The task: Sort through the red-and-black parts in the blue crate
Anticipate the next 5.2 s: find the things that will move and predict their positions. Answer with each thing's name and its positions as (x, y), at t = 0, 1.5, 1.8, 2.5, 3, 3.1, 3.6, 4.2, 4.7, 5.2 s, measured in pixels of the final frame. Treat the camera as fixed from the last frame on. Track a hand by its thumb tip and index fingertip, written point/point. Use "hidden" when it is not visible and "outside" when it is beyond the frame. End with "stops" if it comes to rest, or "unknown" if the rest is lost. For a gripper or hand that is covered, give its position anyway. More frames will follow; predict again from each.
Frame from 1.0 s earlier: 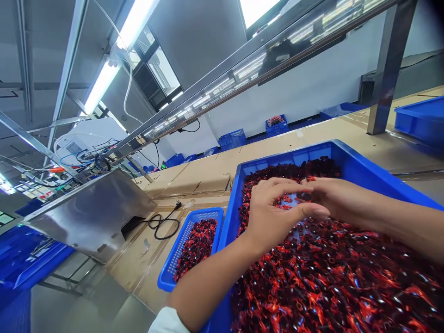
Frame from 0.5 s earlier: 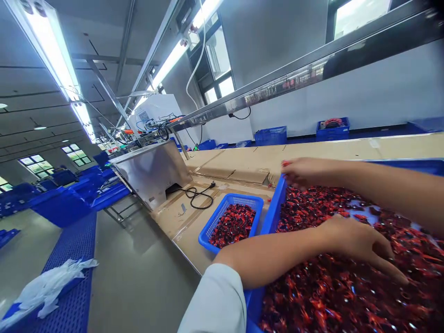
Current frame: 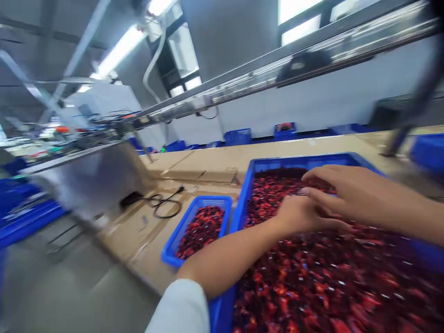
handful of red-and-black parts: hidden hidden hidden (301, 197) (304, 195) (306, 192) (312, 195) (312, 194) (308, 195) (315, 204)
left hand: (354, 228)/(326, 220) (421, 321)/(360, 250) (377, 263)/(354, 267) (301, 176)/(311, 190) (303, 172)/(314, 190) (303, 168)/(320, 189) (303, 161)/(343, 184) (301, 163)/(346, 184) (298, 166)/(335, 178) (310, 179)/(329, 197)
right hand: (295, 192)/(299, 185) (374, 231)/(368, 230) (341, 236)/(356, 251) (309, 198)/(299, 185) (324, 194)/(308, 183) (326, 193)/(312, 182) (340, 201)/(328, 192) (340, 199)/(334, 189) (345, 191)/(343, 209) (328, 205)/(319, 190)

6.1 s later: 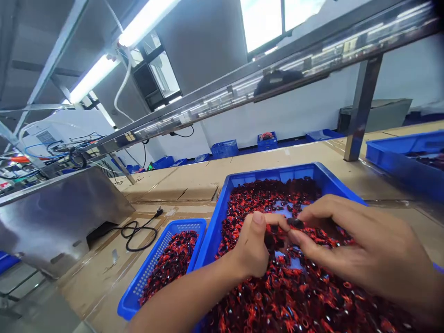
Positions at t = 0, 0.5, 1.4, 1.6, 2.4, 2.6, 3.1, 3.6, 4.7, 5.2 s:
handful of red-and-black parts: (275, 239) (280, 245) (271, 231) (267, 230) (278, 227) (283, 234) (284, 232) (277, 230) (274, 231) (272, 231)
left hand: (255, 209)/(289, 244) (266, 225)/(306, 253) (274, 219)/(296, 222) (275, 211)/(299, 211) (302, 226)/(292, 196) (316, 239)/(298, 198) (311, 234)/(305, 211) (305, 229)/(304, 221) (271, 205)/(284, 202) (266, 194)/(280, 232)
right hand: (300, 224)/(302, 227) (289, 244)/(271, 226) (310, 185)/(320, 204) (316, 180)/(318, 191) (289, 217)/(300, 230) (294, 214)/(299, 226) (289, 212)/(299, 227) (279, 210)/(290, 225) (277, 232)/(275, 225) (297, 202)/(294, 219)

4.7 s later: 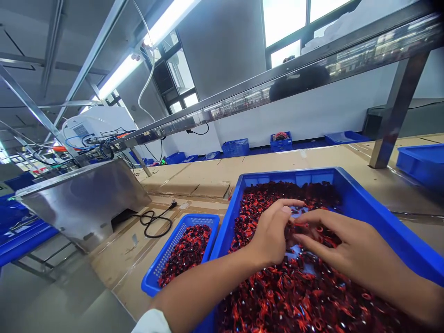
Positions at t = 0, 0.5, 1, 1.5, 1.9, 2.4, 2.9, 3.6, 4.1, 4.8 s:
handful of red-and-black parts: (291, 231) (288, 232) (285, 232) (283, 233) (287, 239) (293, 244) (290, 241) (288, 235) (284, 231) (286, 235)
left hand: (290, 206)/(302, 205) (287, 195)/(297, 233) (291, 209)/(314, 244) (289, 213)/(296, 210) (277, 203)/(298, 217) (290, 206)/(306, 232) (286, 205)/(312, 225) (289, 205)/(298, 221) (276, 209)/(292, 212) (268, 209)/(288, 215)
right hand: (295, 233)/(292, 225) (318, 206)/(313, 222) (297, 236)/(289, 225) (323, 205)/(321, 214) (293, 233)/(277, 226) (298, 229)/(292, 236) unknown

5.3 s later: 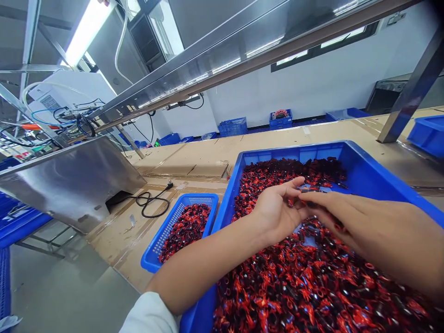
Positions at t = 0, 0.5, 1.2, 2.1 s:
handful of red-and-black parts: (295, 202) (350, 192) (350, 193) (350, 213)
left hand: (301, 198)/(304, 180) (304, 187)/(316, 180) (310, 185)/(323, 186) (292, 189)/(330, 206)

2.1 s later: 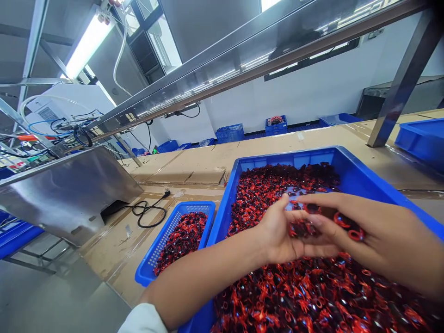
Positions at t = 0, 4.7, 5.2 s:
right hand: (311, 218)/(293, 206) (273, 259)/(267, 248) (265, 240)/(267, 255)

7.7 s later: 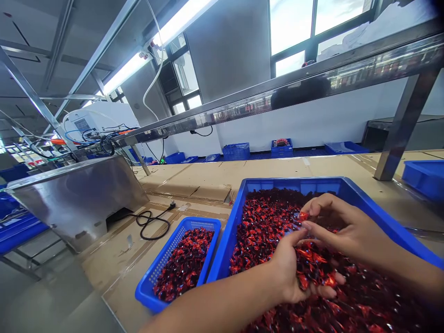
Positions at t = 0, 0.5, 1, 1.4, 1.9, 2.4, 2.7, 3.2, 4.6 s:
handful of red-and-black parts: (314, 265) (319, 269) (322, 276) (324, 277) (320, 272) (313, 262) (305, 254) (312, 266) (304, 258)
left hand: (306, 227)/(332, 247) (316, 234)/(338, 255) (321, 245)/(342, 260) (323, 245)/(345, 262) (316, 236)/(340, 252) (313, 230)/(326, 243) (292, 221)/(318, 241) (299, 232)/(332, 247) (291, 221)/(314, 237)
right hand: (303, 224)/(309, 217) (303, 221)/(301, 214) (312, 193)/(311, 213) (303, 199)/(303, 215) (308, 199)/(309, 214) (317, 190)/(323, 207) (302, 219)/(296, 216) (303, 222)/(305, 221) (304, 231)/(297, 223)

